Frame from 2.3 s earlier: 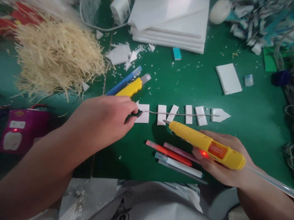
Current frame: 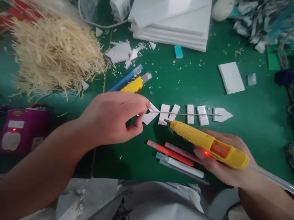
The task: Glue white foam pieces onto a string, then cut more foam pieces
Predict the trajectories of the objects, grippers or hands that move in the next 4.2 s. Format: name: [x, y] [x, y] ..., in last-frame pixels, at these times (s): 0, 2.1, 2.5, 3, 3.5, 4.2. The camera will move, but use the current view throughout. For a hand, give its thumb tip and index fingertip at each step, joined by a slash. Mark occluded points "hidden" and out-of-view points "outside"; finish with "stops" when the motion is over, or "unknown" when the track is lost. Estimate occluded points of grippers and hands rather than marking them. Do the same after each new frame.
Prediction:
notched white foam tail piece: [150, 115] hidden [143, 117] hidden hidden hidden
rectangular white foam strip: [164, 114] [164, 114] [164, 114] [164, 114] [158, 115] [159, 113]
right hand: [193, 149]/[199, 153] [193, 147]/[198, 152] [193, 146]/[198, 151] [194, 143]/[199, 151] [193, 145]/[197, 149] [188, 146]/[194, 151]

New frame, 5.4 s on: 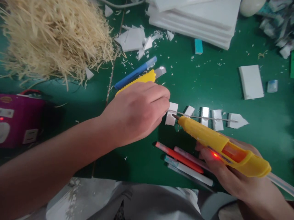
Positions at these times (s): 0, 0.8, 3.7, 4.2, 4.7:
yellow hot glue gun: [221, 145] [223, 146] [228, 149] [224, 146] [226, 146]
left hand: [164, 108]/[157, 115] [164, 111]/[157, 114] [168, 121]/[159, 121] [167, 120]/[160, 119] [167, 117]/[171, 111]

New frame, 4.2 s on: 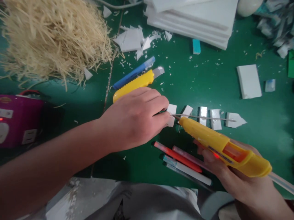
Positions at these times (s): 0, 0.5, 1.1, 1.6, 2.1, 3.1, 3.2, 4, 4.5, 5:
yellow hot glue gun: [222, 145] [224, 145] [221, 145] [232, 147] [225, 146] [233, 146] [229, 144] [226, 146] stops
notched white foam tail piece: hidden hidden hidden hidden [145, 111] [145, 111] [145, 111] [145, 117] [145, 120] [142, 116]
left hand: [165, 120]/[159, 118] [165, 117]/[169, 111] [164, 118]/[177, 101] [162, 110]/[158, 119] [186, 155]/[171, 149] [199, 183]/[195, 180] [187, 158]/[176, 154] [161, 120]/[175, 97] [145, 124]/[158, 97] [150, 103]/[144, 112]
right hand: [198, 148]/[207, 160] [198, 148]/[208, 160] [196, 149]/[206, 160] [204, 150]/[210, 162] [200, 151]/[216, 165] [207, 147]/[200, 154] [203, 146]/[205, 161] [203, 147]/[209, 157] [202, 148]/[208, 157] [202, 149]/[207, 157]

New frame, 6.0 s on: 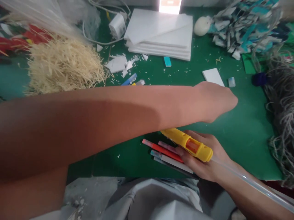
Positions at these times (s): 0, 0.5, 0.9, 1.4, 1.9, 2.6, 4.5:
right hand: [180, 145]/[184, 150] [179, 143]/[176, 146] [177, 144]/[186, 154] [176, 144]/[186, 154] [178, 143]/[185, 153] [177, 143]/[185, 153] [181, 148]/[179, 151]

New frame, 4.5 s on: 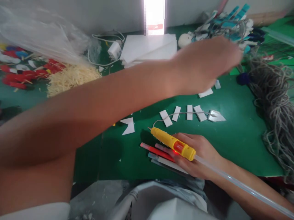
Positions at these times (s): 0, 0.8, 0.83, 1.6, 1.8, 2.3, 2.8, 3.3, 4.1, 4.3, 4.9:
yellow hot glue gun: [174, 144] [211, 141] [211, 141] [201, 142] [198, 141] [191, 140] [191, 141] [186, 140] [181, 140] [182, 140] [189, 137]
string with white foam pieces: [189, 112] [189, 112] [188, 112] [179, 114] [174, 115] stops
notched white foam tail piece: [129, 126] hidden hidden hidden hidden [130, 126] [135, 126] [136, 126] [138, 125] [142, 125] [140, 119]
rectangular white foam strip: [166, 119] [166, 119] [166, 119] [157, 119] [153, 120] stops
left hand: [197, 71]/[203, 76] [147, 126]/[145, 130] [147, 125]/[146, 130] [133, 121]/[134, 128] [130, 121]/[129, 128] [125, 127]/[126, 127] [131, 129]/[135, 120] [138, 121]/[139, 126] [133, 127]/[137, 121] [138, 127]/[141, 120] [149, 131]/[149, 130]
right hand: [172, 148]/[171, 150] [188, 146]/[189, 152] [188, 146]/[189, 152] [179, 144]/[190, 151] [180, 144]/[187, 150] [175, 144]/[179, 148] [175, 145]/[178, 148] [174, 144]/[176, 147] [171, 144]/[172, 148] [171, 143]/[173, 147] [176, 141]/[183, 148]

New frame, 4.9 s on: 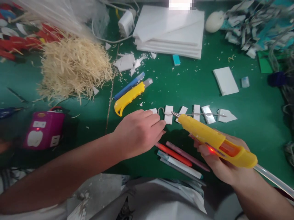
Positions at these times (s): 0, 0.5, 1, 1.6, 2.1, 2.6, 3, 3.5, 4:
yellow hot glue gun: [217, 141] [216, 141] [216, 144] [206, 143] [202, 141] [192, 135] [188, 132] stops
string with white foam pieces: [197, 113] [197, 114] [197, 114] [196, 114] [195, 114] [193, 114] [192, 113] stops
left hand: [164, 127]/[162, 126] [158, 114]/[154, 118] [157, 108]/[156, 114] [150, 113]/[152, 116] [144, 106]/[147, 106] [145, 114]/[145, 117] [149, 114]/[149, 118] [148, 112]/[147, 118] [147, 112]/[147, 119]
right hand: [198, 143]/[208, 152] [197, 143]/[200, 147] [195, 145]/[199, 151] [192, 145]/[197, 152] [188, 144]/[191, 149] [179, 139]/[185, 144] [175, 135]/[184, 144] [173, 135]/[182, 142] [172, 136]/[182, 144]

